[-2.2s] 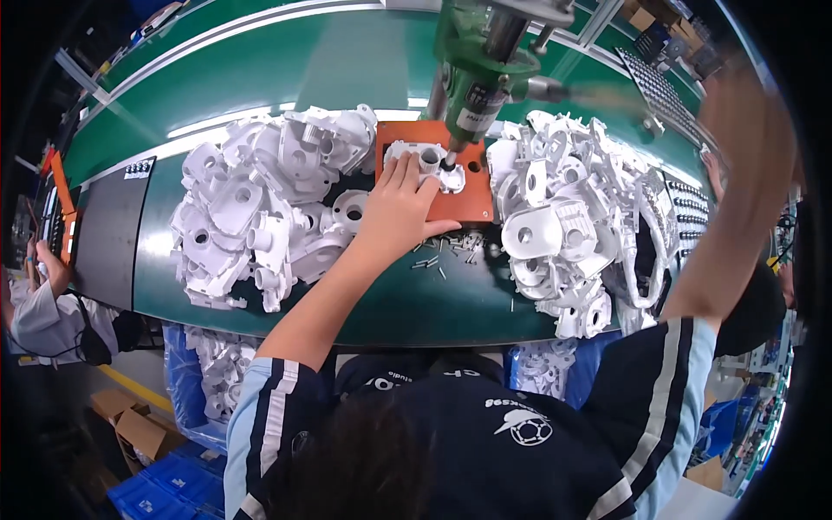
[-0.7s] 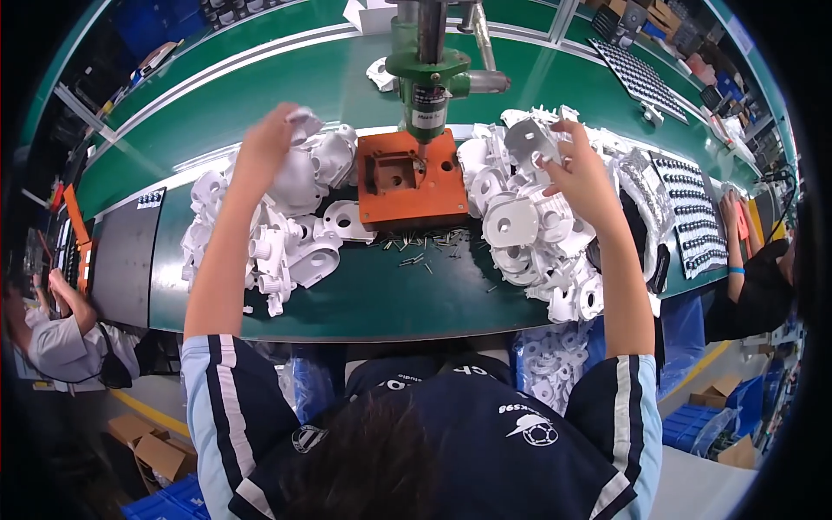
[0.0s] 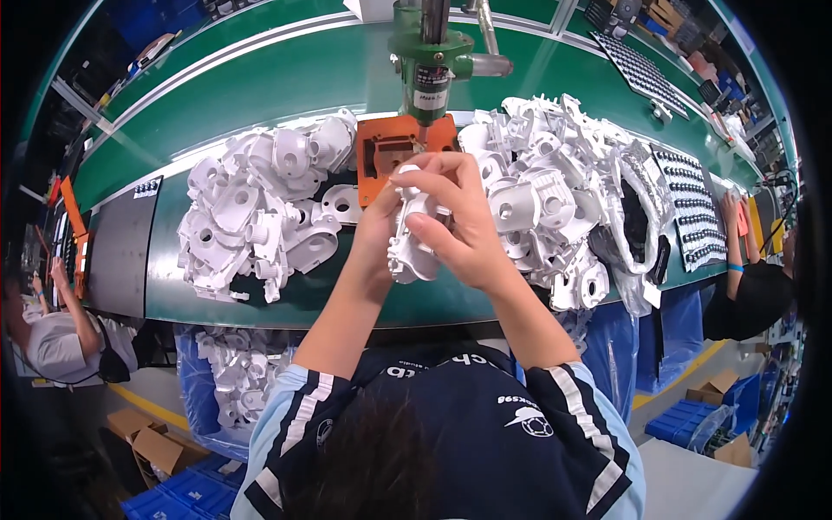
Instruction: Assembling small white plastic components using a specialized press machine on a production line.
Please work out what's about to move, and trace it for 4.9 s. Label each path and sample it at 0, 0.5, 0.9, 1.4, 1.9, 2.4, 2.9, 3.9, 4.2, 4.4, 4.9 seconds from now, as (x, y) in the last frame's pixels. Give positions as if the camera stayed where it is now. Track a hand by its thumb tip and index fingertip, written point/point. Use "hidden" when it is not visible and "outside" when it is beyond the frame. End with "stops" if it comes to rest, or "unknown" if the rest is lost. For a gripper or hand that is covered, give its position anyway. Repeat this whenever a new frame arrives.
white plastic housing half with tube: (403, 231) (403, 251) (447, 206) (394, 153) (404, 148) (398, 154) (400, 153) (391, 153) (395, 153) (391, 154) (402, 153)
white ribbed plastic housing half: (420, 227) (412, 252) (460, 204) (396, 157) (406, 152) (402, 159) (403, 157) (395, 158) (399, 158) (395, 158) (410, 161)
small black plastic insert: hidden hidden hidden hidden hidden (556, 186) (419, 160) (410, 151) (414, 152) (418, 153) (426, 154)
left hand: (393, 172)/(425, 157) (388, 196)/(408, 200) (420, 219)/(419, 204) (377, 171)/(380, 158) (384, 166)/(384, 155) (380, 173)/(376, 168) (407, 194)/(388, 171) (413, 204)/(402, 153) (414, 205)/(400, 155) (409, 207)/(398, 158) (426, 206)/(400, 153)
right hand: (413, 230)/(400, 182) (397, 261)/(410, 194) (487, 223)/(524, 163) (615, 221)/(617, 218) (631, 216)/(631, 211) (565, 187)/(562, 180) (421, 173)/(424, 167) (415, 157)/(420, 156) (418, 164)/(422, 160) (418, 167)/(421, 164) (431, 158)/(433, 152)

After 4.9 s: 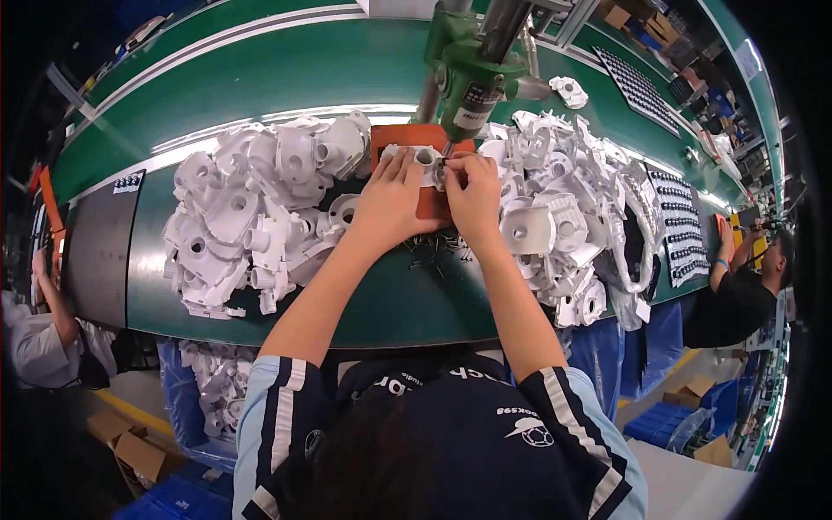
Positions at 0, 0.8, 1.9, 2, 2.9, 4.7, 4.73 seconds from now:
small metal pin: hidden hidden (465, 244) (462, 242) (443, 153) hidden hidden
right hand: (448, 169)/(451, 164) (444, 172)/(445, 164) (466, 256)/(466, 251) (464, 255)/(464, 251) (444, 153)/(447, 150) (434, 170)/(438, 163) (435, 169)/(440, 162)

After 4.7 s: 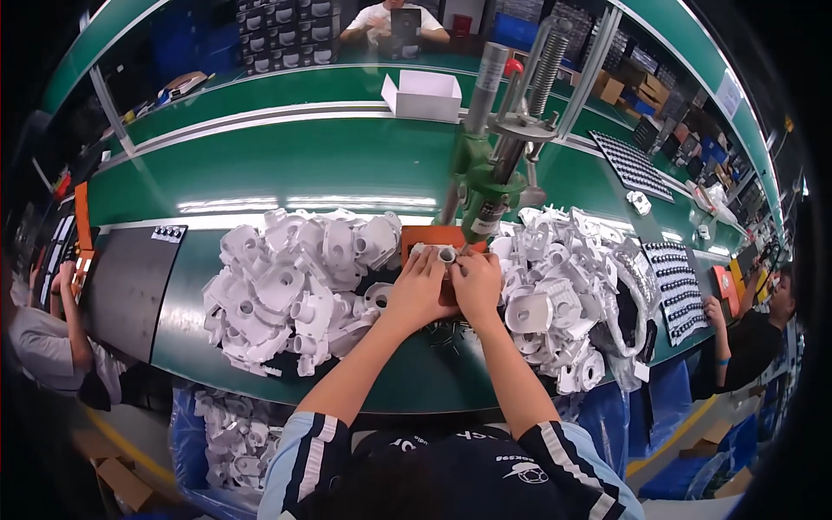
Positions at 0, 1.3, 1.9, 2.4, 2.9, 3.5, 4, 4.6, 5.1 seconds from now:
metal press lever with red knob: (530, 149) (530, 149) (540, 153) (553, 235) (540, 162) (539, 172) stops
white plastic housing half with tube: (441, 256) (448, 257) (451, 258) (427, 262) (437, 252) (341, 176) stops
white ribbed plastic housing half: (443, 260) (457, 266) (460, 266) (436, 271) (443, 259) (341, 176) stops
white plastic housing half with tube: hidden hidden hidden hidden hidden (360, 233) (346, 229) (427, 344) (433, 343)
white ribbed plastic housing half: hidden hidden hidden hidden hidden (541, 237) (539, 259) (456, 342) (457, 348)
left hand: (457, 301)/(440, 252) (461, 308)/(444, 250) (462, 308)/(446, 249) (456, 310)/(437, 253) (446, 267)/(442, 231) (380, 219)/(368, 186) (343, 239)/(344, 223) (424, 317)/(432, 297) (435, 318)/(443, 302)
right hand: (453, 265)/(456, 259) (465, 256)/(471, 243) (581, 85)/(562, 85) (544, 278)/(566, 276) (570, 69)/(528, 80) (543, 236)/(544, 224) (564, 264)/(560, 233) (459, 317)/(444, 308) (458, 323)/(454, 303)

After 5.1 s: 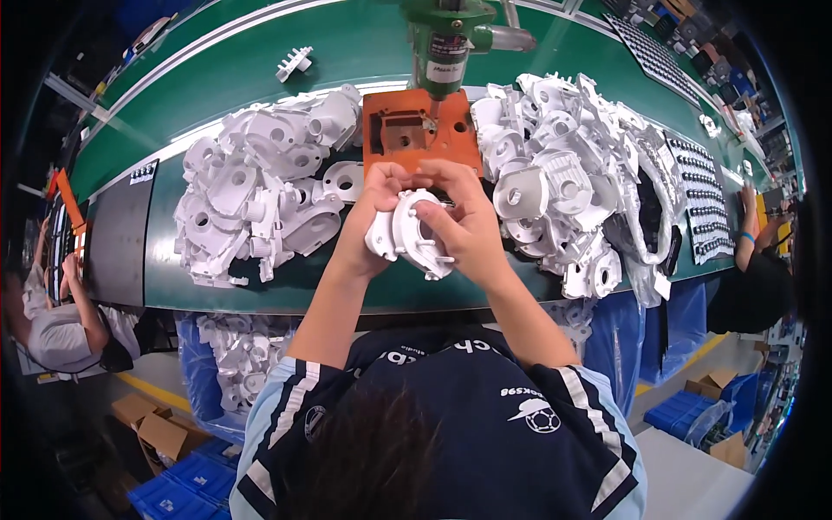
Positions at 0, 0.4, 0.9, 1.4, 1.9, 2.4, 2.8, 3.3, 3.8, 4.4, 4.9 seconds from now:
white plastic housing half with tube: (393, 229) (416, 246) (414, 204) (394, 170) (385, 166) (429, 190) (432, 196) (401, 178) (424, 122) (413, 122) (411, 130)
white ribbed plastic housing half: (422, 234) (434, 248) (431, 206) (413, 172) (404, 167) (449, 199) (450, 203) (414, 180) (432, 126) (425, 128) (422, 137)
left hand: (390, 196)/(403, 175) (413, 193)/(423, 185) (428, 236)/(414, 200) (371, 176)/(393, 151) (362, 170)/(399, 149) (436, 211)/(421, 169) (447, 222)/(427, 177) (403, 201)/(383, 164) (415, 142)/(417, 129) (402, 149)/(412, 131) (403, 152)/(409, 136)
right hand: (420, 201)/(416, 176) (427, 212)/(427, 187) (446, 198)/(448, 191) (643, 198)/(649, 190) (637, 200)/(642, 194) (446, 255)/(492, 180) (447, 258)/(481, 189) (571, 206)/(594, 175) (641, 225)/(644, 220) (650, 234)/(654, 229) (600, 180)/(600, 163)

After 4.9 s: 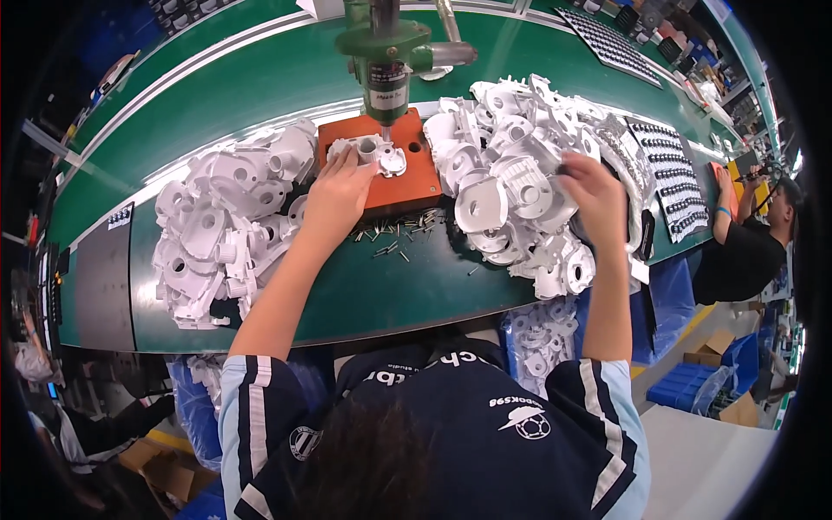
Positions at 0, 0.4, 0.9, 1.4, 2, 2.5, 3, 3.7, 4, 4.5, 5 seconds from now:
metal press lever with red knob: (449, 19) (449, 19) (449, 19) (449, 19) (449, 19) (449, 19) (449, 19) (464, 10) (459, 6) (417, 126) (459, 12)
white plastic housing half with tube: (369, 155) (372, 155) (344, 161) (347, 166) (337, 167) (326, 167) (338, 153) (312, 141) (320, 156) (335, 158) (305, 169)
white ribbed plastic housing half: (381, 161) (382, 162) (353, 169) (358, 174) (349, 174) (339, 174) (350, 160) (324, 147) (334, 162) (348, 166) (307, 173)
small black plastic insert: (562, 169) (396, 138) (385, 149) (388, 149) (388, 149) (388, 149) (387, 149) (384, 150) (384, 150) (384, 150) hidden
small metal pin: hidden hidden hidden (391, 236) (415, 138) (387, 142) (385, 145) (380, 145) (380, 145) hidden hidden
left hand: (363, 177)/(368, 161) (395, 196)/(373, 165) (391, 195)/(373, 164) (384, 188)/(372, 163) (383, 188)/(372, 162) (385, 187)/(372, 164) (386, 189)/(374, 164) (385, 194)/(373, 168) (386, 186)/(376, 163) (385, 185)/(362, 153) (345, 140)/(340, 113)
right hand: (562, 179)/(560, 163) (401, 139)/(403, 138) (400, 166)/(400, 156) (403, 261)/(402, 251) (422, 164)/(423, 151) (393, 140)/(394, 132) (404, 157)/(398, 146) outside outside (494, 304)/(524, 269) outside

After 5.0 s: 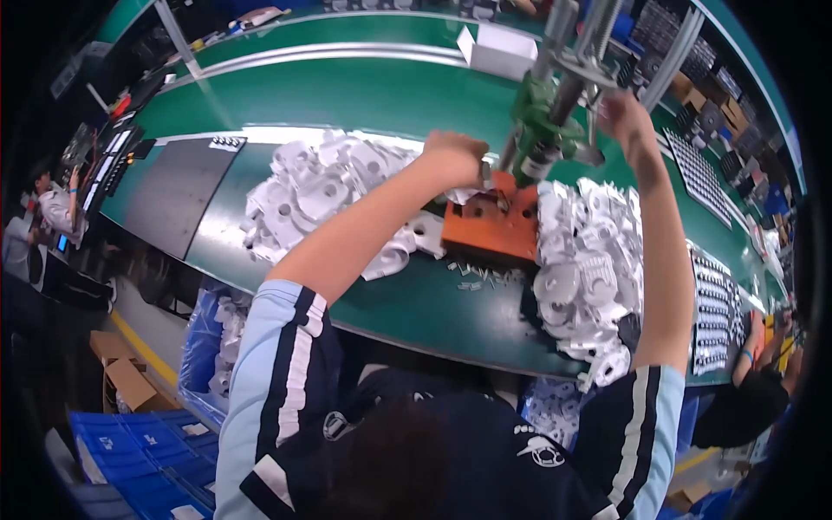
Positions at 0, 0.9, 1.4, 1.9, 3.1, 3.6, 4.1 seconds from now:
white plastic housing half with tube: (465, 190) (457, 128) stops
white ribbed plastic housing half: (465, 194) (457, 128) stops
white plastic housing half with tube: hidden (414, 142) (459, 185) (488, 249) (501, 270) (503, 272) (523, 284)
white ribbed plastic housing half: hidden (597, 192) (511, 223) (499, 254) (514, 270) (518, 279) (532, 285)
left hand: (471, 182)/(472, 159) (411, 150)/(411, 140) (436, 167)/(451, 163) (473, 243)/(483, 233) (488, 271)/(495, 257) (498, 290)/(504, 271) (495, 318)/(502, 279)
right hand: (610, 85)/(593, 95) (601, 196)/(610, 177) (531, 230)/(529, 196) (512, 256)/(503, 232) (523, 266)/(509, 257) (506, 278)/(505, 280) (509, 286)/(490, 291)

